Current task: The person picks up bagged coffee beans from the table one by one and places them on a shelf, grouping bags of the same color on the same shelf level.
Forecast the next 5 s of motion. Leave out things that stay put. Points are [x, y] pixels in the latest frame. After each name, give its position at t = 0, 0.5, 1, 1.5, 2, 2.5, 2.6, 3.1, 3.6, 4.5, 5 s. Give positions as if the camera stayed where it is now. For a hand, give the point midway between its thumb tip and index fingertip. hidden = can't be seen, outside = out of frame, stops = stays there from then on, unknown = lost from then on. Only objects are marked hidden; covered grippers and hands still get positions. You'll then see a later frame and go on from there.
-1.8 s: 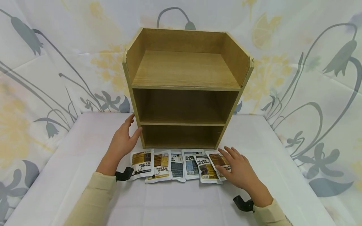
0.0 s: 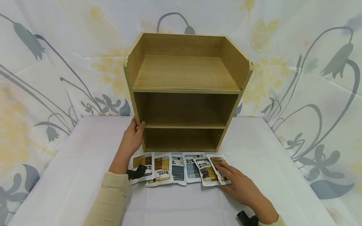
brown and yellow coffee bag: [221, 169] [221, 168] [218, 165] [215, 156] [214, 151] [213, 145] [213, 144] [217, 139] [220, 130] [222, 112] [226, 101]
right hand: [219, 175] [221, 173] [223, 166] [223, 155] [222, 149] [224, 143] [225, 142] [229, 136] [236, 129] [241, 113] [243, 101]

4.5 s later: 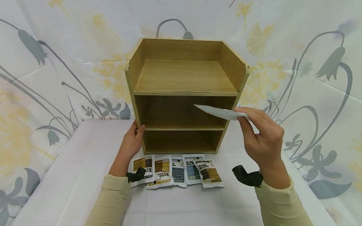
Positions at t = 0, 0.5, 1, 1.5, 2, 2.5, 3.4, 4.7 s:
brown and yellow coffee bag: [221, 112] [223, 102] [219, 94] [214, 92] [212, 88] [209, 84] [207, 78] [206, 76]
right hand: [238, 113] [240, 102] [235, 97] [227, 97] [217, 94] [209, 90] [205, 83] [204, 81]

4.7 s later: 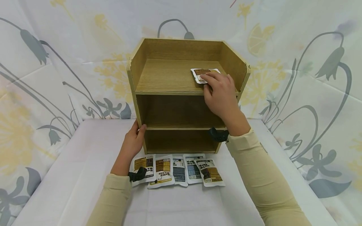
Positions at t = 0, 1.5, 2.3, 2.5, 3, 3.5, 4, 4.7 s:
right hand: [205, 81] [211, 110] [207, 127] [207, 130] [207, 138] [207, 147] [206, 155] [205, 158]

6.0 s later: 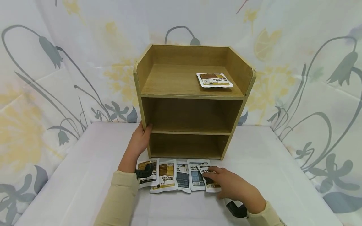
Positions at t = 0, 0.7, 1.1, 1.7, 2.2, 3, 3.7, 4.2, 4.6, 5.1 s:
yellow and black coffee bag: [212, 178] [214, 174] [213, 170] [215, 162] [211, 154] [202, 136] [193, 124] [189, 114] [187, 105] [183, 97]
right hand: [212, 186] [215, 177] [214, 171] [219, 159] [217, 150] [212, 133] [206, 121] [203, 113] [201, 107] [196, 97]

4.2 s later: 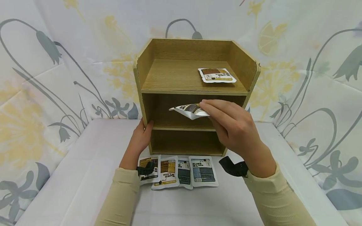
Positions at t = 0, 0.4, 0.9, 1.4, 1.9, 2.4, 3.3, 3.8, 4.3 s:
yellow and black coffee bag: [191, 111] [190, 102] [185, 92] [181, 89] [178, 87] [175, 84] [172, 76] [170, 74] [170, 74]
right hand: [205, 110] [204, 103] [199, 93] [191, 91] [183, 89] [178, 88] [172, 80] [169, 77] [170, 76]

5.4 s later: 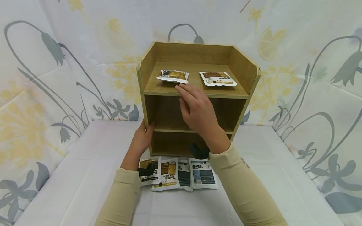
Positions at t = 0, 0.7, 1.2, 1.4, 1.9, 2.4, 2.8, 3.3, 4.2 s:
right hand: [180, 93] [189, 107] [192, 118] [194, 121] [196, 131] [200, 142] [201, 151] [200, 160] [200, 174]

